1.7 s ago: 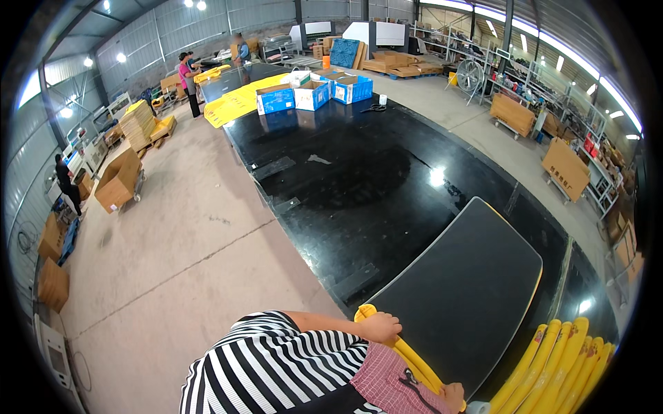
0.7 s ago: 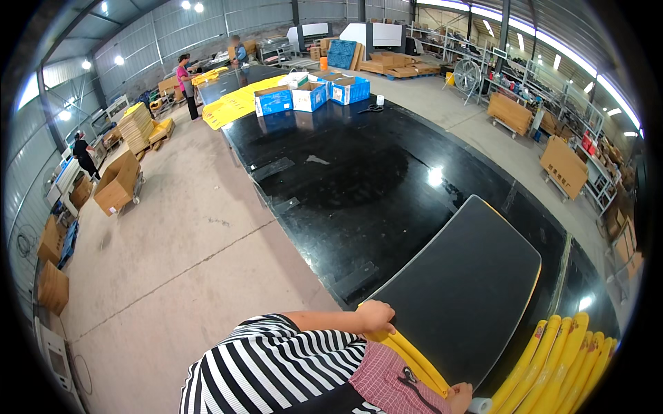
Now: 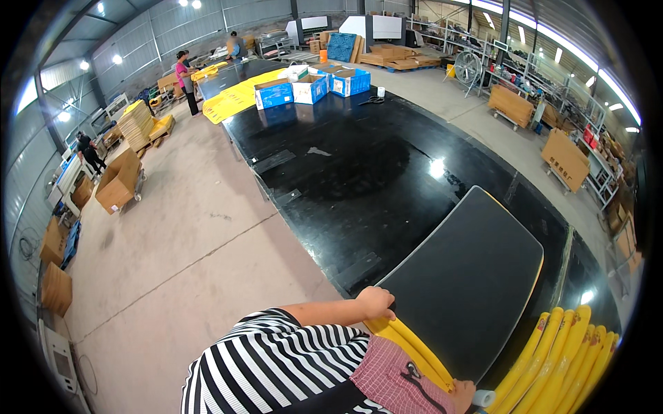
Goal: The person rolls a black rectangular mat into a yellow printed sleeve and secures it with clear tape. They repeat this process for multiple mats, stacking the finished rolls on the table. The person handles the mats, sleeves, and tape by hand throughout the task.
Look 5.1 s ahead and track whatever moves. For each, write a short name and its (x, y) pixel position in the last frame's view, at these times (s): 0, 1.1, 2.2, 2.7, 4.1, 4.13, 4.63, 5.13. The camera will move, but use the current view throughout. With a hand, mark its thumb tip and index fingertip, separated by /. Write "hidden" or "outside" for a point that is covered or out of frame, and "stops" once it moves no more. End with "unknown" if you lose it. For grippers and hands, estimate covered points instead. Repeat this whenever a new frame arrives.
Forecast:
yellow printed mat with black backing: (461, 285) (459, 284) (472, 279) (479, 271) (493, 262) (494, 262) (456, 306) (464, 304)
left hand: (393, 318)/(385, 307) (377, 321)/(378, 319) (409, 314)/(421, 289) (443, 289)/(446, 270) (459, 275)/(465, 265) (459, 277)/(467, 265) (390, 334)/(404, 320) (427, 321)/(437, 307)
right hand: (453, 388)/(454, 382) (452, 392)/(455, 388) (457, 357)/(477, 346) (469, 343)/(477, 335) (478, 303)/(495, 292) (478, 303)/(495, 292) (425, 369)/(440, 354) (463, 343)/(468, 346)

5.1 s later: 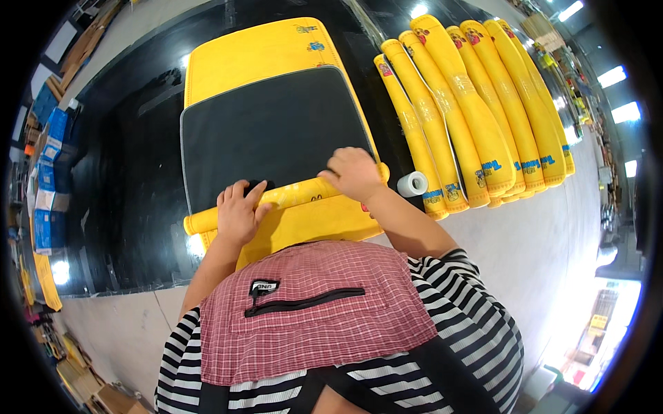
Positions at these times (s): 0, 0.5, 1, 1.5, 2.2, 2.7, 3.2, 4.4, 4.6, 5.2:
yellow printed mat with black backing: (278, 150) (266, 152) (268, 157) (260, 139) (265, 113) (283, 194) (281, 200) (281, 205) (281, 196) (282, 174)
left hand: (269, 205)/(262, 184) (207, 218)/(191, 211) (215, 224)/(197, 213) (268, 139)/(256, 122) (260, 143)/(255, 117) (216, 226)/(205, 220) (213, 246)/(194, 241) (268, 256)/(255, 234) (269, 224)/(257, 200) (274, 195)/(277, 161)
right hand: (324, 174)/(333, 168) (370, 176)/(374, 162) (367, 185)/(376, 166) (304, 174)/(293, 152) (294, 130)/(288, 106) (358, 192)/(358, 175) (379, 201)/(395, 181) (379, 205)/(386, 187) (350, 201)/(347, 176) (306, 166)/(310, 140)

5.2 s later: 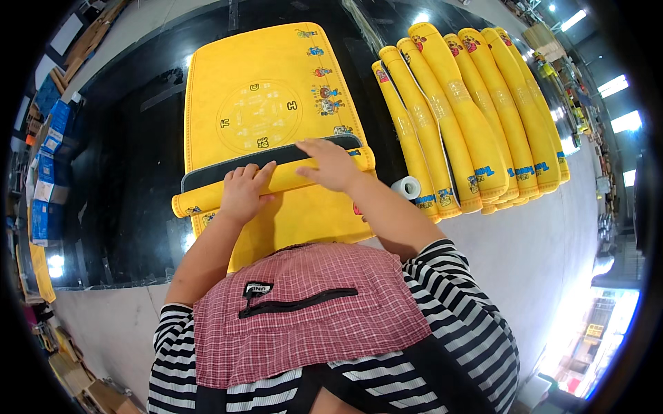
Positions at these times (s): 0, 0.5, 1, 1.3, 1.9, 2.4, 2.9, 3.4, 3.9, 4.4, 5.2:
yellow printed mat with black backing: (276, 176) (268, 175) (276, 201) (272, 204) (273, 205) (275, 207) (265, 178) (258, 147) (276, 190) (261, 136) (266, 133)
roll of clear tape: (406, 188) (400, 194) (292, 191) (286, 189) (282, 227) (281, 228) (274, 206) (249, 122) (285, 222) (258, 109) (309, 181)
left hand: (267, 197)/(270, 163) (273, 191)/(274, 162) (278, 222)/(275, 194) (279, 213)/(267, 183) (276, 183)/(277, 181) (244, 201)/(241, 196) (257, 197)/(249, 164) (247, 166)/(240, 139) (264, 207)/(261, 182) (254, 169)/(252, 144) (266, 147)/(253, 134)
right hand: (299, 168)/(303, 143) (406, 180)/(403, 182) (289, 190)/(286, 187) (283, 187)/(283, 186) (280, 212)/(278, 162) (288, 216)/(276, 174) (275, 203)/(262, 184) (255, 127)/(252, 120) (285, 215)/(274, 199) (258, 109)/(252, 105) (305, 190)/(296, 178)

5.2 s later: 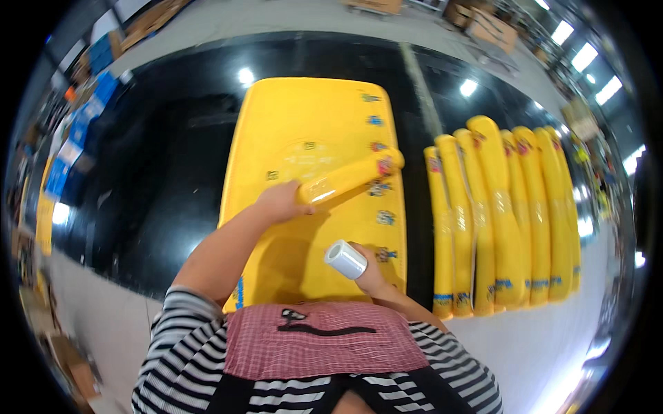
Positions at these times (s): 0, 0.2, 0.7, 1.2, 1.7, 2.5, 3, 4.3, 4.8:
yellow printed mat with black backing: (311, 193) (334, 202) (492, 196) (472, 209) stops
yellow printed mat with black backing: (309, 174) (309, 174) (309, 174) (309, 174) (307, 188) (299, 194) (282, 202) (195, 101) (273, 107)
roll of clear tape: (345, 260) (359, 270) (395, 305) (388, 284) (392, 271) (392, 277) (395, 265) (385, 282) (385, 282)
left hand: (309, 209)/(298, 190) (337, 213)/(330, 205) (509, 208)/(495, 191) (490, 246)/(491, 225) (222, 269)/(217, 257) (219, 258)/(216, 259) (214, 300)/(219, 292) unknown
right hand: (337, 264)/(331, 250) (350, 278)/(352, 257) (396, 305)/(397, 302) (390, 286)/(395, 285) (399, 277)/(401, 276) (393, 282)/(402, 279) (397, 266)/(405, 253) (565, 191)/(538, 150) outside

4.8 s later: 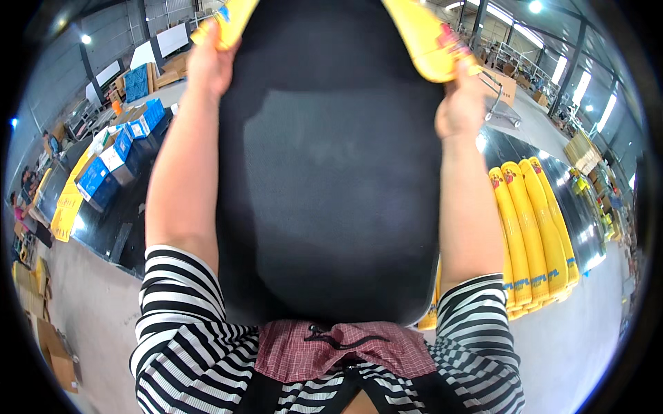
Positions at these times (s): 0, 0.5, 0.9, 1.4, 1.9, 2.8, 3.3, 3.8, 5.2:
yellow printed mat with black backing: (331, 145) (325, 204) (320, 215) (321, 206) (318, 213) stops
left hand: (207, 23)/(220, 19) (273, 275)/(273, 263) (275, 318)/(278, 309) (284, 252)/(287, 248) (289, 286)/(292, 272) (287, 292)/(292, 286) (289, 291)/(291, 289) (293, 288)/(288, 283) (267, 279)/(257, 275)
right hand: (466, 58)/(454, 46) (352, 284)/(349, 276) (347, 328)/(347, 315) (359, 272)/(354, 261) (338, 296)/(340, 281) (333, 299)/(325, 291) (329, 297)/(325, 296) (329, 297)/(331, 297) (362, 299)/(359, 296)

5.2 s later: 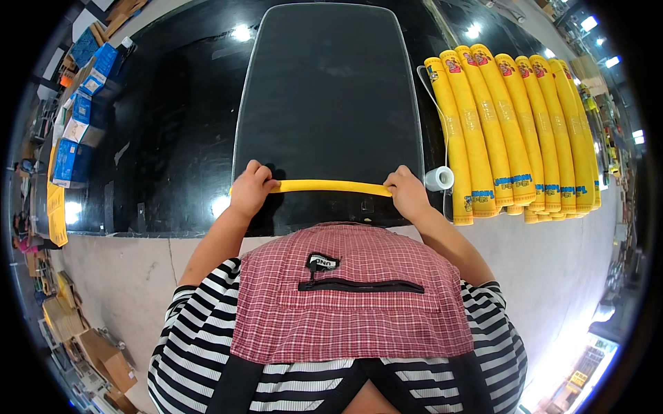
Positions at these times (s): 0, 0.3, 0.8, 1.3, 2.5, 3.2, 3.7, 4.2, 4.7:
yellow printed mat with black backing: (328, 95) (327, 95) (330, 93) (324, 91) (330, 64) (301, 111) (310, 121) (311, 96) (312, 73)
left hand: (277, 181)/(266, 180) (275, 181)/(260, 178) (267, 184)/(272, 174) (281, 190)/(280, 167) (301, 129)/(306, 109) (288, 192)/(295, 174) (296, 187)/(303, 164) (321, 155)/(318, 127) (309, 102)/(306, 84)
right hand: (391, 189)/(387, 186) (391, 194)/(391, 191) (392, 185)/(389, 180) (381, 197)/(379, 173) (352, 128)/(366, 102) (370, 184)/(373, 161) (368, 194)/(376, 159) (350, 112)/(356, 88) (334, 102)/(333, 78)

